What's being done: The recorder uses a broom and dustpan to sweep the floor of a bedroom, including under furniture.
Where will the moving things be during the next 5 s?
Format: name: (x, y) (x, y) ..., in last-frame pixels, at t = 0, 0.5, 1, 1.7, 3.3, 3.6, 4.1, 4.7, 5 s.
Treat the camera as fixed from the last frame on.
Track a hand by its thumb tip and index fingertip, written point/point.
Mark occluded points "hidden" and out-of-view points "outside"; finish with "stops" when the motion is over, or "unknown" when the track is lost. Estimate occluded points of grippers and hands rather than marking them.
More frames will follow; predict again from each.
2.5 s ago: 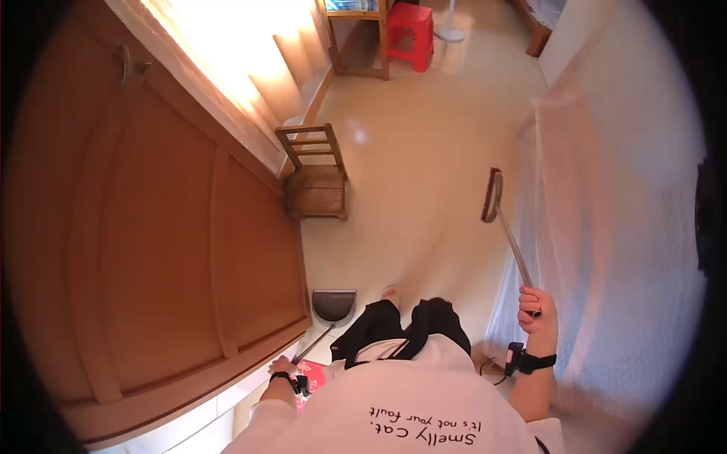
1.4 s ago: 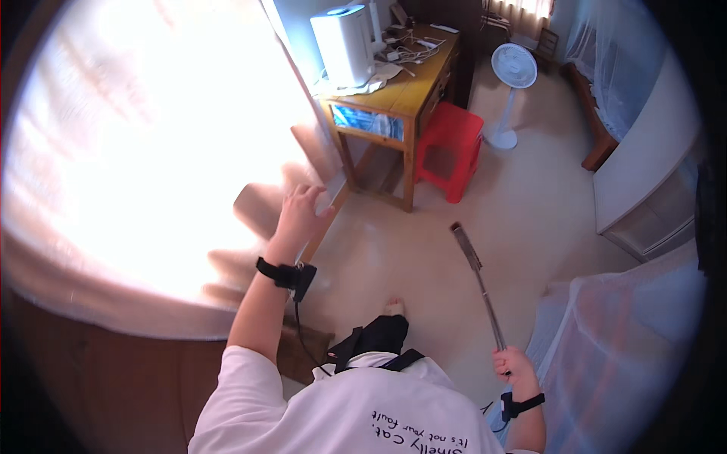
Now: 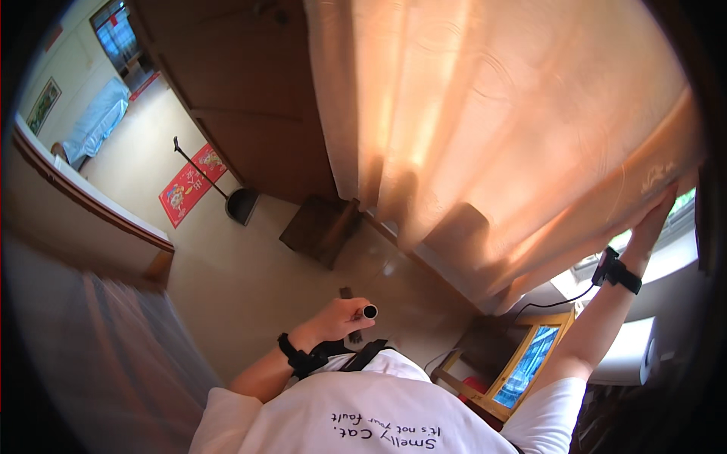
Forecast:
long-handled broom: (354, 330) (246, 321) (226, 309) (390, 308) (443, 311) (415, 313) (399, 299) (397, 330) (361, 310)
peach curtain: (500, 136) (414, 91) (348, 79) (415, 176) stops
left hand: (373, 322)/(366, 318) (258, 330)/(257, 326) (243, 326)/(243, 323) (399, 342)/(403, 335) (362, 317)/(363, 310) (348, 314)/(350, 307) (342, 313)/(343, 306) stops
right hand: (674, 184)/(657, 167) outside (175, 34)/(183, 31) (420, 328)/(414, 333) (433, 366)/(434, 368) (418, 372)/(417, 374) (407, 350)/(411, 353) (430, 385)/(435, 385) (390, 337)/(389, 341)

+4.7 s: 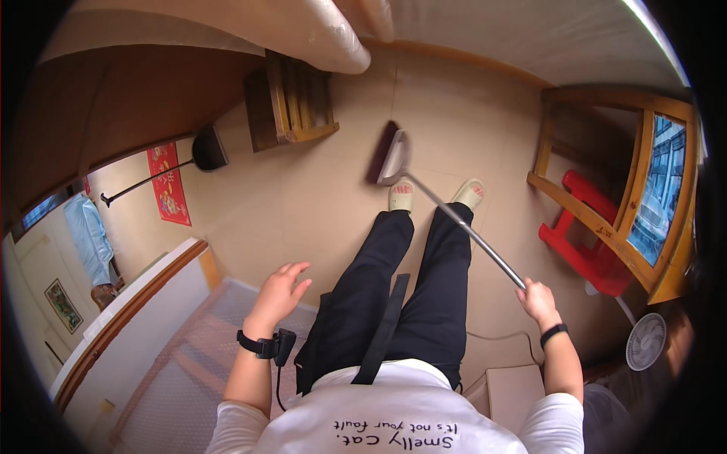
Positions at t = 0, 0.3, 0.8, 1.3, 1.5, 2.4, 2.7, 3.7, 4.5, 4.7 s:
long-handled broom: (444, 207) (372, 204) (505, 192) (426, 129) (467, 125) (498, 245) (522, 222) (474, 294) (452, 320) (476, 335)
left hand: (308, 283)/(307, 266) (308, 283)/(306, 266) (313, 284)/(312, 267) (330, 281)/(329, 263) (333, 279)/(330, 260) (354, 274)/(357, 254) (349, 273)/(353, 255) (347, 336)/(348, 322) (339, 338)/(342, 326) (336, 335)/(340, 324)
right hand: (518, 292)/(526, 288) (435, 226)/(437, 230) (559, 278)/(565, 275) (484, 180)/(483, 182) (512, 195)/(514, 197) (472, 323)/(470, 330) (506, 319)/(511, 318) (465, 362)/(465, 362) (423, 385)/(425, 382) (438, 378)/(438, 377)

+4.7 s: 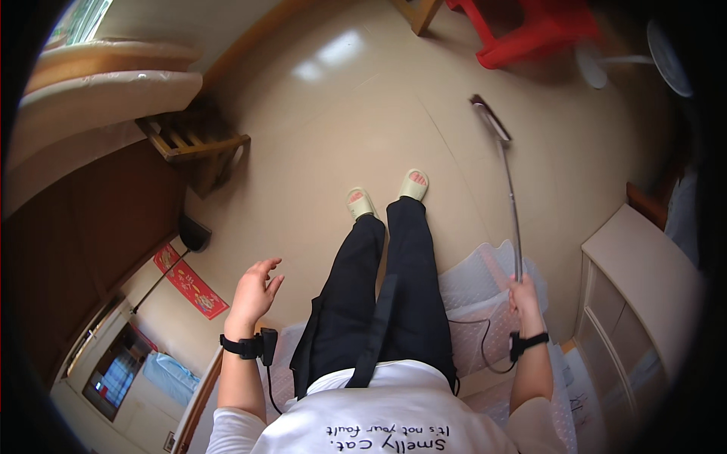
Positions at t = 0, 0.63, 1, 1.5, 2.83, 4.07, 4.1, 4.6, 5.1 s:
long-handled broom: (511, 193) (428, 208) (458, 168) (426, 167) (626, 132) (598, 77) (596, 76) (536, 23) (566, 66)
left hand: (281, 278)/(278, 262) (294, 271)/(293, 255) (287, 270)/(285, 254) (265, 274)/(262, 261) (589, 120)/(583, 111) (614, 169)/(606, 160) (611, 175)/(604, 166) (593, 217)/(583, 213) (596, 183)/(587, 177)
right hand: (510, 281)/(511, 280) (450, 309)/(453, 302) (471, 263)/(474, 256) (463, 262)/(466, 262) (633, 205)/(634, 215) (634, 136)/(636, 139) (633, 135)/(634, 137) (571, 74)/(571, 75) (618, 117)/(619, 115)

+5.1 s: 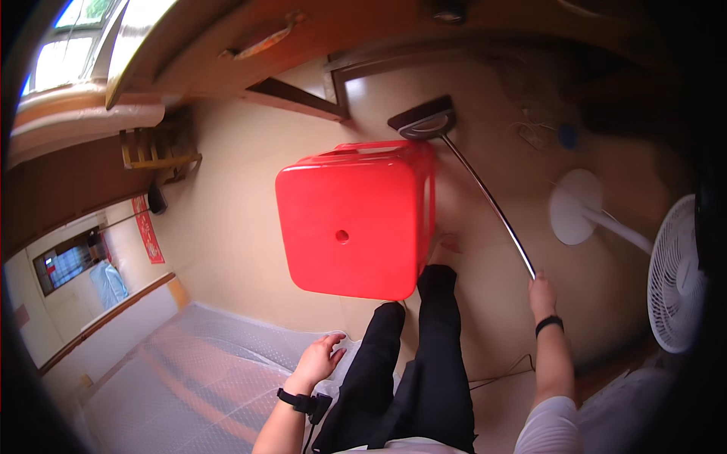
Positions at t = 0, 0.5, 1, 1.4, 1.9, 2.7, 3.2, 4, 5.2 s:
long-handled broom: (483, 187) (518, 315) (566, 204) (553, 225) (528, 326) (510, 369) (514, 348) (611, 308) (656, 246)
red plastic stool: (356, 222) (356, 222) (356, 222) (356, 222) (425, 171) (523, 227) (526, 251) (694, 200) (694, 200)
left hand: (344, 351)/(342, 339) (357, 352)/(355, 334) (349, 358)/(348, 337) (351, 312)/(356, 287) (389, 231)/(410, 193) (579, 330)/(590, 307) (580, 344)/(588, 325) (635, 375)/(638, 369) (666, 345)/(668, 337)
right hand: (531, 280)/(538, 277) (513, 404)/(516, 406) (539, 293)/(540, 297) (533, 322)/(531, 322) (489, 409)/(489, 411) (474, 430)/(473, 433) (468, 408)/(469, 405) (573, 360)/(569, 362) (643, 289)/(640, 289)

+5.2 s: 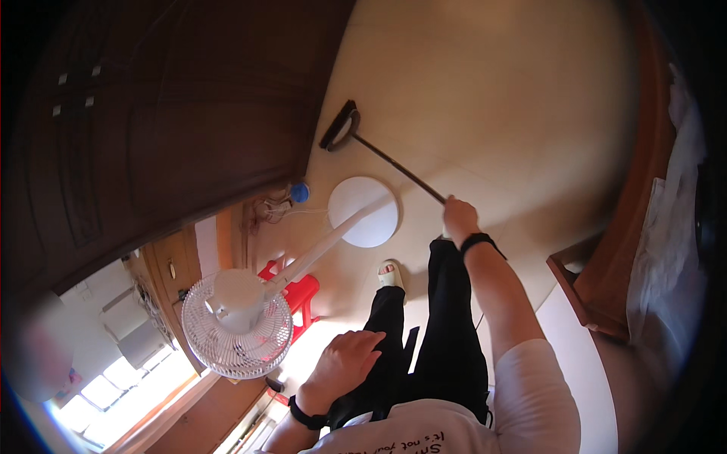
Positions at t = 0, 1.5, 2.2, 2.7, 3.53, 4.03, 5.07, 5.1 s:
long-handled broom: (390, 160) (357, 33) outside outside outside outside outside outside
left hand: (377, 354)/(381, 337) (275, 46)/(280, 39) outside outside unknown
right hand: (450, 205)/(451, 207) (431, 16)/(435, 19) outside outside outside outside outside outside

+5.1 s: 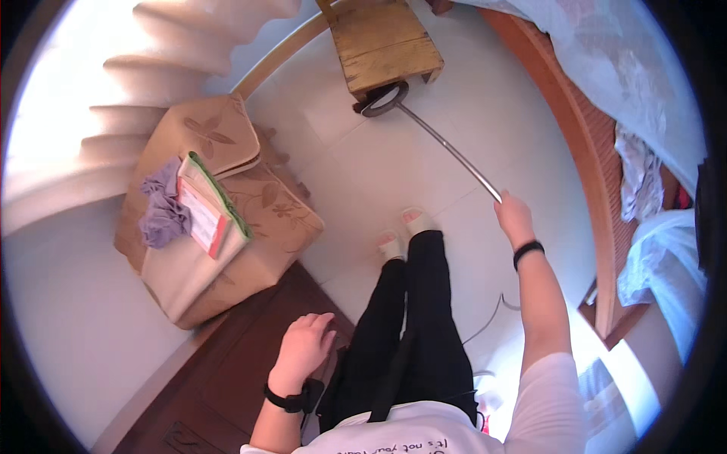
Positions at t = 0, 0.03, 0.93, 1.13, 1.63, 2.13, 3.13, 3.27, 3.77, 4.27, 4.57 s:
long-handled broom: (438, 137) (439, 136) (521, 83) (496, 54) (466, 28) (526, 96) (551, 209) (557, 230) (558, 338) (566, 334) (571, 319)
left hand: (333, 333)/(332, 317) (333, 333)/(332, 317) (408, 254)/(405, 232) (457, 225)/(453, 205) (453, 193)/(443, 175) (455, 189)/(451, 168) (547, 265)/(548, 249) (572, 265)/(571, 252) (612, 253)/(610, 244) unknown
right hand: (505, 208)/(509, 207) (500, 202)/(503, 202) (551, 158)/(553, 159) (539, 120)/(537, 118) (510, 81)/(508, 82) (564, 169)/(564, 170) (548, 265)/(549, 260) (556, 284)/(554, 283) (552, 385)/(553, 382) (561, 376)/(560, 377) (568, 363)/(567, 360)

